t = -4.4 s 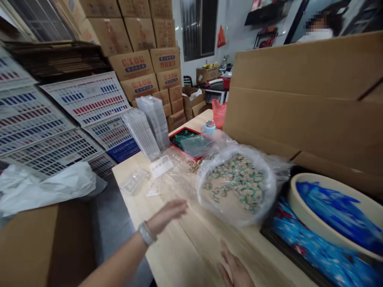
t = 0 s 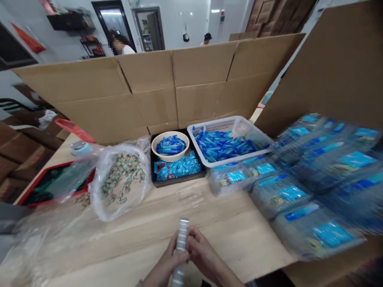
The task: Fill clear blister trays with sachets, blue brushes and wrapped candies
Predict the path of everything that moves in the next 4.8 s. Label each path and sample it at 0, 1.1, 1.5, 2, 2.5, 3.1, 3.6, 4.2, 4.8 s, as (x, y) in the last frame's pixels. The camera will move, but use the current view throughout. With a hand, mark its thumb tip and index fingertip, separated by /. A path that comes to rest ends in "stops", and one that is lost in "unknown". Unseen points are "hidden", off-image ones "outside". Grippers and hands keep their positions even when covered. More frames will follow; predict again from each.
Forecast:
thin stack of clear blister trays: (181, 250) (187, 269) (161, 243) (173, 286) (166, 256) (118, 270) (102, 243) (117, 282) (150, 218)
clear blister tray: hidden hidden (200, 226) (194, 220) stops
clear blister tray: hidden hidden hidden hidden (207, 268) (200, 257) stops
left hand: (185, 254)/(187, 231) (196, 265)/(193, 239) (163, 238)/(166, 223) outside/(186, 257) (169, 249)/(174, 236) (121, 283)/(134, 244) (103, 234)/(115, 221) (123, 278)/(142, 248) (151, 216)/(153, 214)
right hand: (188, 237)/(188, 237) (193, 245)/(197, 250) (216, 240)/(219, 246) (183, 268)/(187, 272) (234, 286)/outside (118, 260)/(126, 262) (153, 213)/(160, 218) (128, 260)/(134, 259) (162, 264)/(162, 261)

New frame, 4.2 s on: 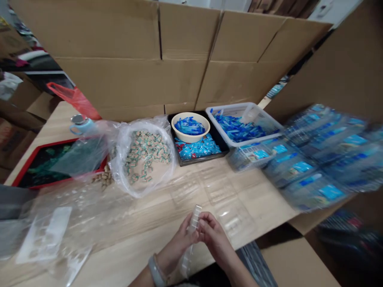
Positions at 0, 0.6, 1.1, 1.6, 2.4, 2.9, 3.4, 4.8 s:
thin stack of clear blister trays: (191, 239) (186, 190) hidden hidden hidden hidden hidden hidden
clear blister tray: hidden (195, 219) (199, 213) hidden hidden hidden hidden (202, 238)
thick stack of clear blister trays: hidden hidden hidden hidden outside hidden (130, 283) (139, 254)
left hand: (200, 234)/(197, 213) (187, 189)/(188, 187) (184, 223)/(184, 206) (83, 234)/(55, 232) unknown
right hand: (201, 220)/(200, 220) (219, 223)/(215, 222) (209, 220)/(211, 228) (133, 231)/(132, 232) outside outside (128, 258)/(134, 242) (216, 265)/(216, 264)

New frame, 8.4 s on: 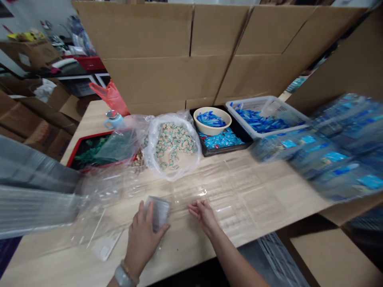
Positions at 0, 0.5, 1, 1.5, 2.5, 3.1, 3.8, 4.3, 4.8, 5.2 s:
thick stack of clear blister trays: (156, 217) (157, 224) (151, 226) (147, 239) (127, 237) (133, 225) (135, 224) (128, 241) outside outside
clear blister tray: hidden hidden (194, 249) (192, 225) (196, 221) (198, 217) hidden hidden hidden hidden
clear blister tray: hidden hidden hidden hidden (209, 262) (206, 244) (206, 244) (206, 244) (206, 244) (202, 250)
clear blister tray: hidden hidden hidden hidden hidden hidden hidden (166, 218) (158, 213) (158, 213)
left hand: (164, 221)/(152, 201) (164, 230)/(152, 207) (159, 230)/(147, 208) (155, 254)/(142, 226) (196, 223)/(198, 209) (144, 230)/(137, 209) unknown
right hand: (199, 202)/(202, 206) (169, 216)/(172, 218) (209, 246)/(211, 250) (159, 239)/(165, 236) (228, 282)/(228, 285) (219, 274)/(223, 281) (144, 220)/(150, 221) (180, 215)/(182, 216) (171, 238)/(174, 239) (213, 278)/(196, 253)

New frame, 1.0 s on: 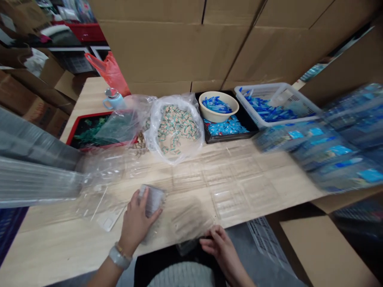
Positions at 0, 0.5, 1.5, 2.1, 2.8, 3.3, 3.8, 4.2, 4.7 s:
thick stack of clear blister trays: (151, 204) (148, 215) (129, 212) (134, 202) (137, 201) (130, 216) (15, 286) (36, 263) (46, 257)
clear blister tray: (193, 225) (192, 204) (195, 201) (197, 198) hidden hidden hidden hidden hidden
clear blister tray: hidden hidden (205, 236) (203, 222) (203, 222) (203, 222) (203, 222) (198, 226) (234, 207)
clear blister tray: hidden hidden hidden hidden hidden (166, 198) (158, 193) stops
left hand: (160, 207)/(149, 187) (156, 228)/(144, 203) (195, 204)/(198, 192) (145, 207)/(138, 187) unknown
right hand: (207, 223)/(208, 227) (160, 214)/(165, 213) (222, 253)/(221, 255) (214, 246)/(217, 252) (145, 197)/(151, 200) (182, 194)/(183, 196) (171, 215)/(173, 216) (208, 249)/(193, 228) (212, 252)/(197, 223)

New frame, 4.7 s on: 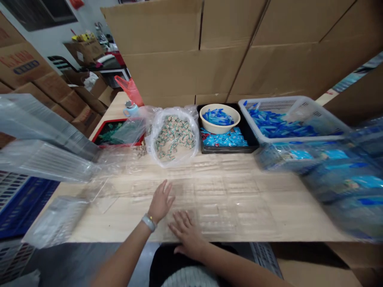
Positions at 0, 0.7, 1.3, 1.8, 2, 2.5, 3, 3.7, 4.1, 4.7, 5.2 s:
bunch of blue and red sachets: hidden hidden hidden hidden hidden hidden (210, 133) (209, 121) (207, 143) (206, 175) (174, 162)
blue sachet: hidden hidden hidden hidden hidden hidden (235, 135) (232, 156) (232, 157) stops
blue sachet: hidden hidden hidden hidden hidden hidden hidden hidden hidden (213, 166) (207, 156)
left hand: (173, 196)/(172, 183) (169, 142)/(170, 142) (169, 187)/(176, 175) (177, 192)/(182, 177) (172, 147)/(173, 140) (195, 150)/(201, 146) (218, 140)/(218, 134) (209, 118)/(204, 115) (206, 135)/(201, 134) (203, 166)/(198, 165) (172, 158)/(173, 156)
right hand: (175, 255)/(169, 224) (177, 161)/(176, 152) (180, 171)/(174, 167) (182, 166)/(177, 160) (183, 144)/(181, 139) (206, 133)/(205, 134) (236, 135)/(234, 134) (237, 152)/(235, 153) (239, 155)/(237, 153) (212, 157)/(212, 161) (209, 150)/(209, 154)

